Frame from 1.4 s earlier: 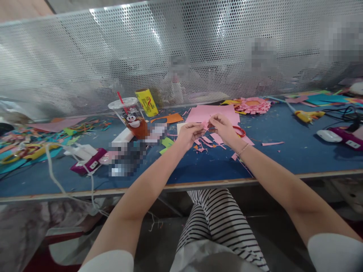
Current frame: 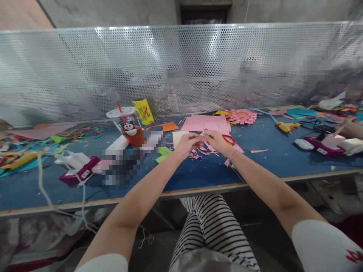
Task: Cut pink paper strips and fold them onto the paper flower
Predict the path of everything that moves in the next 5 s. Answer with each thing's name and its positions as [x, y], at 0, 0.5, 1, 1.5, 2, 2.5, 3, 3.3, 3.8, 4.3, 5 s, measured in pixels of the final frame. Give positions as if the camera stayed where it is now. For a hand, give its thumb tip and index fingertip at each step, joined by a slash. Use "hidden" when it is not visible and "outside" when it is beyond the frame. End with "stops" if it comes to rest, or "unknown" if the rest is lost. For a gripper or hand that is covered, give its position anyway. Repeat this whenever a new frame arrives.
left hand: [204, 138]/[202, 139] [198, 131]/[198, 134] [200, 137]/[198, 134] [201, 137]/[198, 136] [200, 135]/[198, 135] [201, 135]/[200, 133] [200, 136]/[200, 134] [202, 137]/[203, 135] [200, 136]/[197, 132] stops
right hand: [203, 135]/[208, 141] [204, 135]/[203, 134] [206, 132]/[205, 132] [204, 136]/[202, 135] stops

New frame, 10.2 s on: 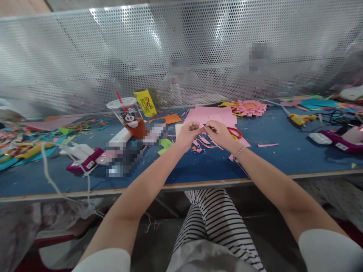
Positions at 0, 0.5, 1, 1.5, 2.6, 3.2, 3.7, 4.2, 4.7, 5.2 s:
right hand: [206, 128]/[209, 133] [209, 125]/[210, 130] [207, 127]/[212, 133] [209, 124]/[208, 122] [206, 129]/[206, 126] [206, 127]/[208, 125] [208, 128]/[208, 128] [208, 129]/[208, 129] [207, 128]/[204, 128] [207, 129]/[202, 130]

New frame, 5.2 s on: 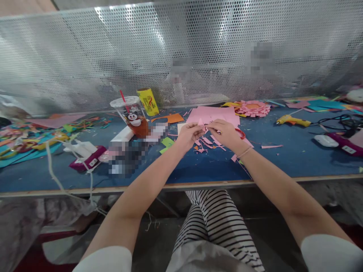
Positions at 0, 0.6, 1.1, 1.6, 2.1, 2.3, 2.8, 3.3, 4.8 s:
right hand: [210, 129]/[205, 130] [211, 133]/[206, 133] [208, 131]/[210, 134] [209, 131]/[208, 130] [213, 128]/[207, 128] [213, 129]/[206, 128] [213, 130]/[205, 129] [210, 135]/[204, 134] [208, 127]/[212, 132]

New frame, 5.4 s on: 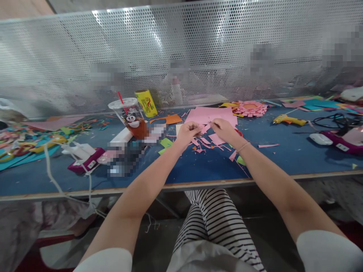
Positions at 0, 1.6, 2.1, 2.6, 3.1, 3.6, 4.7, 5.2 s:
pink paper flower with orange center and ribbons: hidden [245, 106] [244, 100] [206, 127] [205, 148] [212, 163] stops
rectangular pink paper piece: [217, 139] [217, 139] [217, 139] [217, 136] [216, 132] [216, 128] [203, 128] [202, 130]
yellow paper scrap with round hole: [230, 105] [230, 105] [223, 86] [221, 115] stops
left hand: [203, 128]/[200, 129] [208, 146]/[212, 146] [193, 120]/[202, 125] [191, 126]/[192, 117] [193, 136]/[200, 126] [201, 147]/[215, 140] [201, 128]/[197, 129] [198, 131]/[197, 131]
right hand: [212, 124]/[213, 129] [253, 110]/[252, 108] [265, 103]/[260, 100] [223, 127]/[223, 109] [219, 144]/[213, 142] [220, 132]/[215, 130] [214, 126]/[212, 122] [223, 133]/[230, 134]

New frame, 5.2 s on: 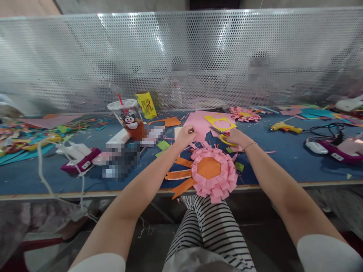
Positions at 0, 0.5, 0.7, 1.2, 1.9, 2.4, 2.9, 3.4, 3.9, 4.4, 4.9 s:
rectangular pink paper piece: [200, 134] [202, 134] [203, 136] [203, 135] [204, 130] [204, 128] [204, 126] [202, 125] [203, 128] stops
left hand: [197, 135]/[195, 135] [199, 133]/[195, 133] [200, 135]/[197, 135] [201, 139]/[205, 135] [204, 133]/[200, 129] [200, 129]/[197, 129] [202, 131]/[199, 128] [202, 130]/[198, 125] [206, 135]/[202, 130] [204, 131]/[200, 127] [203, 128]/[200, 125]
right hand: [222, 137]/[229, 139] [212, 136]/[207, 122] [209, 139]/[205, 136] [206, 135]/[208, 135] [208, 133]/[209, 131] [209, 133]/[209, 128] [210, 129]/[211, 129] [209, 130]/[210, 131] [205, 133]/[205, 131] [208, 129]/[210, 130] [208, 129]/[212, 131]

